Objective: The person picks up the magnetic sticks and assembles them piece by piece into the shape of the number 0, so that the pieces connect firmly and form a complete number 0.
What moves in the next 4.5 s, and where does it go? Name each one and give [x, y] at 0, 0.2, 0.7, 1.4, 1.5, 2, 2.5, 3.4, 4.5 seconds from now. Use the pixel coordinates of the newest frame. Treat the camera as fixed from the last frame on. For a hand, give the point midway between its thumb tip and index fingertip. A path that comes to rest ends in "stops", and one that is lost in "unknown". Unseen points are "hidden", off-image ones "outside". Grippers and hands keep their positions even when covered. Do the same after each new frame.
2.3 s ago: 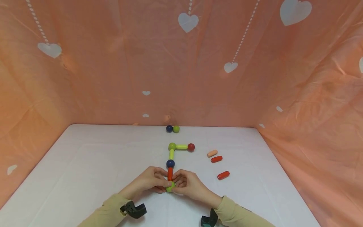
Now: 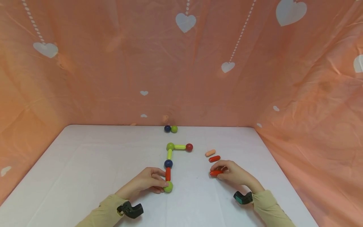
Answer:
red magnetic stick: [216, 173] [207, 173] [188, 182] [180, 186] stops
right hand: [212, 174] [203, 175] [184, 184] [175, 187] [175, 187] [176, 184] [177, 149] [174, 127] [172, 134]

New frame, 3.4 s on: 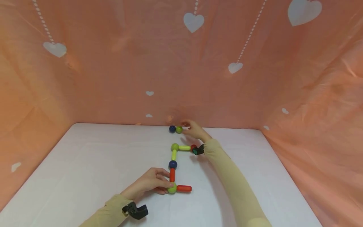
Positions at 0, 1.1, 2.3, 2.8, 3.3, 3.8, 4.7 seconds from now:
green magnetic ball: [179, 130] [181, 135] [201, 177] [199, 185] [197, 187] stops
right hand: [179, 128] [176, 135] [197, 177] [195, 184] [194, 187] [193, 187] [190, 141]

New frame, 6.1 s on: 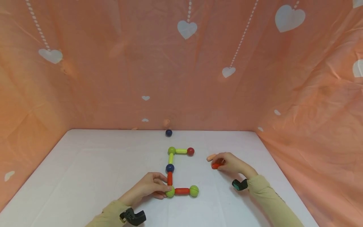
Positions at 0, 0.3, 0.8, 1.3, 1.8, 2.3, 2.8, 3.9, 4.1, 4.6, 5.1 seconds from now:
red magnetic stick: [217, 165] [211, 162] [197, 169] [194, 171] [192, 173] [194, 177] stops
right hand: [212, 166] [206, 163] [194, 167] [190, 169] [189, 171] [189, 174] [191, 173] [180, 129] [176, 126] [167, 124] [164, 134]

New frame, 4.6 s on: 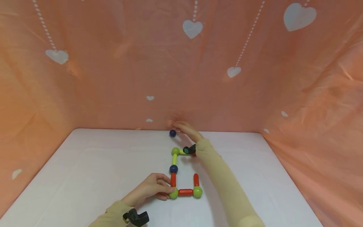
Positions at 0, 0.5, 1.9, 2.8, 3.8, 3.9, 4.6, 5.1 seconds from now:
dark blue magnetic ball: [172, 134] [172, 135] [193, 149] [196, 166] stops
right hand: [171, 125] [168, 134] [189, 147] [192, 164] [192, 165] [192, 165] [193, 168] [193, 168]

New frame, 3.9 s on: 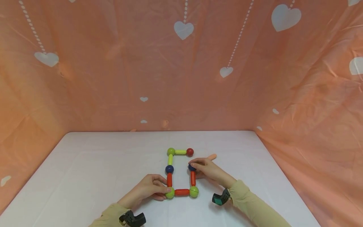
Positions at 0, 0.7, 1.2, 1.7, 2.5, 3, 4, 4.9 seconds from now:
peach magnetic stick: [212, 157] [212, 157] [212, 157] [212, 157] [212, 157] [211, 157] [196, 156] [192, 158]
right hand: [188, 165] [188, 168] [189, 168] [197, 156] [207, 153] [207, 157] [193, 153] [189, 157]

